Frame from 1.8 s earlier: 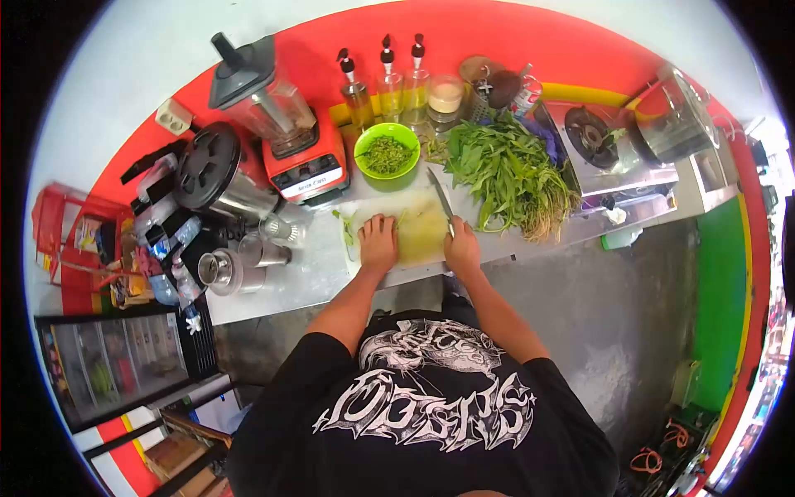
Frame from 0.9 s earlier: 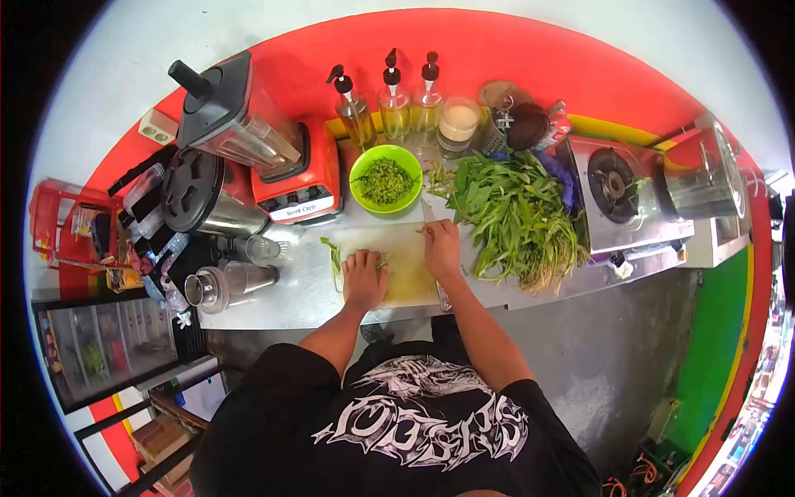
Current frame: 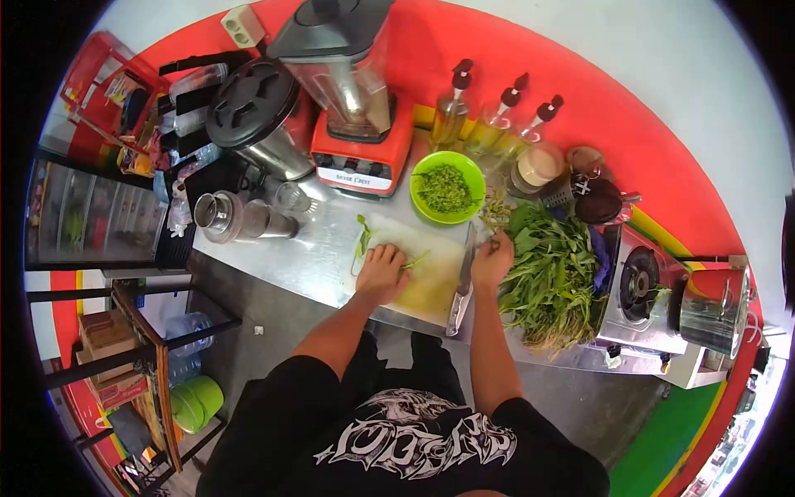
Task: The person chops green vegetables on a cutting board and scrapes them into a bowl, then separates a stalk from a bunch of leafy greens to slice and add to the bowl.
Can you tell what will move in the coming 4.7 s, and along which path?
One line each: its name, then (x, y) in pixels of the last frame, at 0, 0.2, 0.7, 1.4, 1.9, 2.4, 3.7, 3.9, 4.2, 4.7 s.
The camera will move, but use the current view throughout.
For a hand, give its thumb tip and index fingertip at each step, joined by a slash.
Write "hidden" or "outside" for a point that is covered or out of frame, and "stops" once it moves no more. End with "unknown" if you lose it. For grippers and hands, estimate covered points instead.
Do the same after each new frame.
large kitchen knife: (465, 278) (465, 278) (457, 291) (409, 327) (402, 328) (391, 316) (408, 342) (412, 339) (410, 309) (373, 286)
long green vegetable stalk: (379, 257) (376, 256) (378, 260) (356, 306) (372, 326) (377, 319) (394, 338) (395, 330) (357, 287) (314, 275)
left hand: (406, 268)/(402, 256) (407, 270)/(402, 259) (396, 277)/(397, 269) (362, 315)/(364, 305) (364, 321)/(374, 299) (383, 320)/(383, 321) (389, 345)/(399, 335) (387, 332)/(397, 322) (352, 291)/(360, 281) (309, 283)/(313, 275)
right hand: (486, 241)/(495, 230) (474, 270)/(484, 260) (448, 310)/(461, 313) (389, 326)/(383, 322) (379, 327)/(377, 332) (375, 334)/(380, 353) (409, 361)/(427, 329) (413, 350)/(431, 324) (414, 320)/(424, 300) (381, 280)/(378, 283)

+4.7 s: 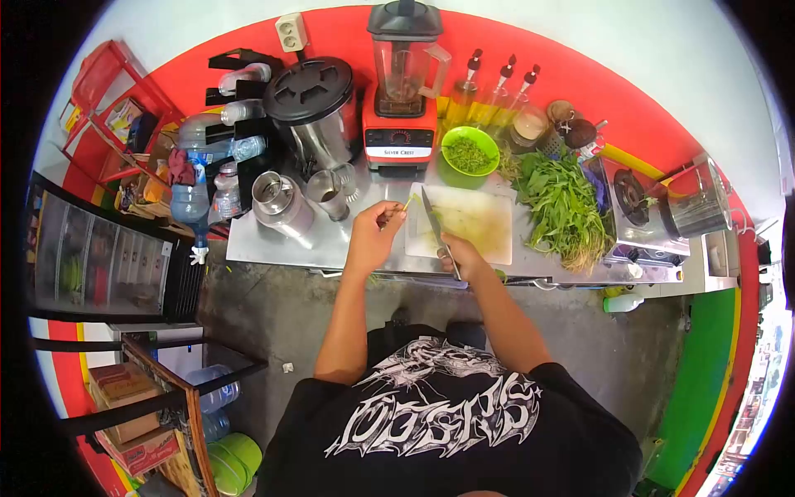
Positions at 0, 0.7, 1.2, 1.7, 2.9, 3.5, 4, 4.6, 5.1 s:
large kitchen knife: (439, 231) (479, 220) (457, 213) (446, 209) (486, 245) (459, 202) (510, 246) (485, 242) (481, 238)
long green vegetable stalk: (406, 205) (459, 247) (448, 241) (387, 226) (451, 240) (400, 226) (472, 236) (463, 239) (453, 226)
left hand: (404, 212)/(404, 207) (470, 221)/(472, 217) (456, 224)/(456, 224) (394, 219)/(395, 220) (464, 214)/(466, 214) (394, 200)/(395, 201) (464, 216)/(465, 215) (453, 227)/(453, 226) (440, 216)/(440, 216)
right hand: (442, 229)/(437, 235) (487, 242)/(486, 220) (466, 243)/(468, 220) (447, 223)/(451, 209) (491, 268)/(496, 265) (455, 220)/(457, 217) (503, 260)/(511, 249) (485, 263)/(493, 268) (480, 260)/(491, 262)

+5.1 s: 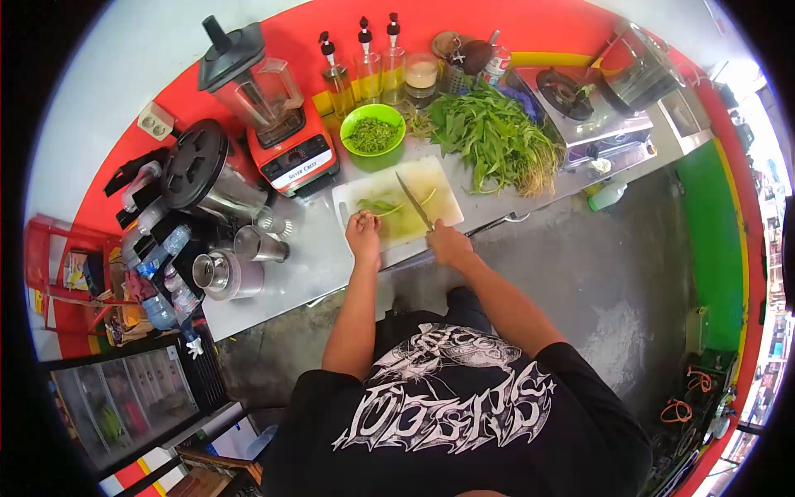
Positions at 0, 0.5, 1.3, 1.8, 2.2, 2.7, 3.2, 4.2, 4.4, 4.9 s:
large kitchen knife: (420, 210) (396, 173) (355, 220) (328, 246) (328, 251) (330, 248) (324, 248) (332, 252) (331, 251) (339, 260)
long green vegetable stalk: (386, 212) (371, 210) (325, 198) (305, 203) (295, 207) (295, 205) (302, 203) (310, 216) (318, 214) (323, 225)
left hand: (368, 210)/(369, 209) (351, 199)/(354, 197) (329, 198)/(333, 183) (307, 203)/(315, 195) (299, 209)/(309, 200) (298, 207)/(306, 195) (304, 210)/(318, 204) (303, 210)/(317, 212) (313, 208)/(326, 212) (306, 211)/(325, 214)
right hand: (428, 232)/(442, 228) (396, 212)/(405, 217) (376, 249)/(377, 227) (373, 260)/(360, 222) (371, 265)/(360, 225) (375, 263)/(362, 227) (369, 263)/(356, 225) (371, 267)/(364, 227) (371, 265)/(363, 225) (380, 274)/(370, 234)

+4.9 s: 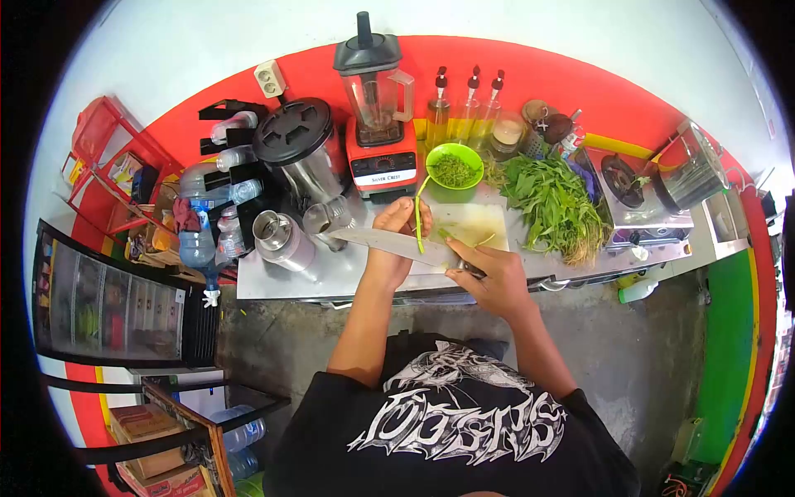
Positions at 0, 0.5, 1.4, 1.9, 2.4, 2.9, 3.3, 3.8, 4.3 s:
large kitchen knife: (417, 250) (427, 247) (436, 245) (431, 240) (428, 236) (433, 232) (433, 229) (473, 207) (452, 229)
long green vegetable stalk: (417, 215) (430, 220) (438, 228) (440, 231) (437, 227) (453, 232) (446, 227) (447, 235) (433, 246)
left hand: (408, 198)/(422, 207) (427, 206)/(432, 212) (429, 211)/(435, 214) (438, 215)/(442, 218) (431, 202)/(439, 204) (439, 214)/(442, 215) (432, 209)/(439, 210) (435, 218)/(442, 219) (428, 236)/(435, 236)
right hand: (448, 273)/(451, 238) (463, 271)/(464, 239) (467, 271)/(469, 241) (463, 264)/(462, 233) (462, 260)/(461, 228) (460, 257)/(464, 228) (454, 254)/(459, 230) (457, 241)/(465, 235) (454, 253)/(457, 259)

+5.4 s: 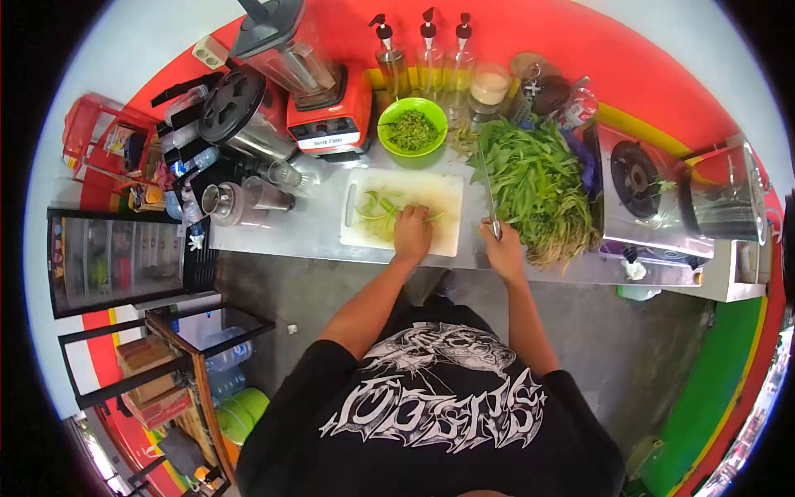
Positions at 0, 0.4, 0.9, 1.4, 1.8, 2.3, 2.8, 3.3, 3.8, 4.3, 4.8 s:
large kitchen knife: (489, 199) (505, 200) (388, 152) (289, 208) (285, 205) (290, 210) (295, 208) (302, 208) (310, 198) stops
short green stem piece: (432, 217) (425, 209) (259, 204) (187, 205) (186, 200) (199, 213) (206, 225) (214, 236) (210, 233) (216, 225) (230, 228)
left hand: (429, 219)/(427, 210) (425, 209)/(425, 202) (332, 173)/(338, 162) (285, 170)/(294, 157) (286, 171)/(294, 159) (297, 184)/(307, 174) (297, 172)/(309, 170) (308, 180)/(319, 181) (301, 173)/(309, 171) (307, 178)/(315, 175) (318, 186)/(326, 186)
right hand: (482, 225)/(484, 224) (496, 225)/(497, 223) (400, 192)/(392, 187) (318, 234)/(310, 194) (310, 237)/(308, 195) (319, 239)/(311, 199) (325, 242)/(317, 203) (326, 240)/(321, 201) (331, 233)/(326, 194) (336, 227)/(334, 188) (334, 230)/(327, 189)

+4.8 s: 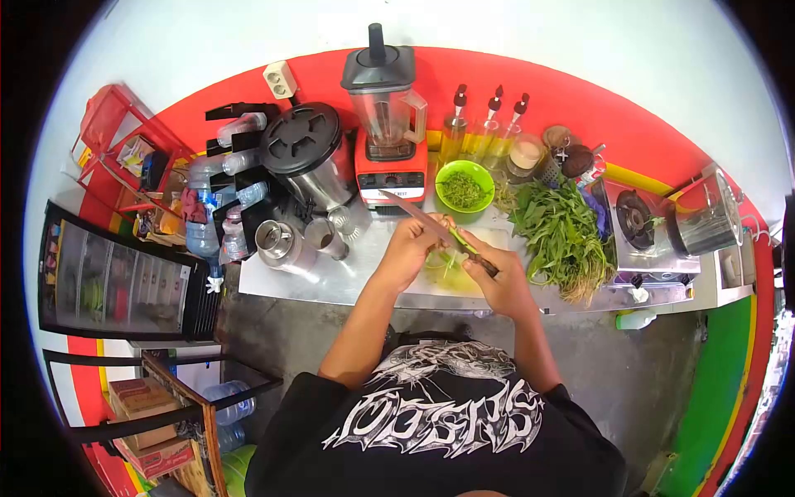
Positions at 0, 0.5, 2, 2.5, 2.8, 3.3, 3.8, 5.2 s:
large kitchen knife: (443, 234) (451, 231) (452, 233) (469, 236) (467, 263) (472, 273) (445, 266) (485, 269)
short green stem piece: (460, 240) (468, 239) (467, 245) (447, 263) (430, 255) (428, 258) (424, 260) hidden
left hand: (447, 226)/(452, 227) (451, 225)/(456, 220) (463, 252)/(461, 256) (439, 266)/(439, 269) (425, 264)/(424, 265) (426, 264)/(422, 261) (421, 264)/(417, 262) (473, 269)/(475, 261)
right hand: (467, 263)/(463, 228) (472, 262)/(471, 229) (475, 265)/(475, 225) (483, 267)/(487, 236) (482, 288)/(485, 270) (472, 290)/(476, 280) (450, 284)/(453, 275) (489, 285)/(494, 290)

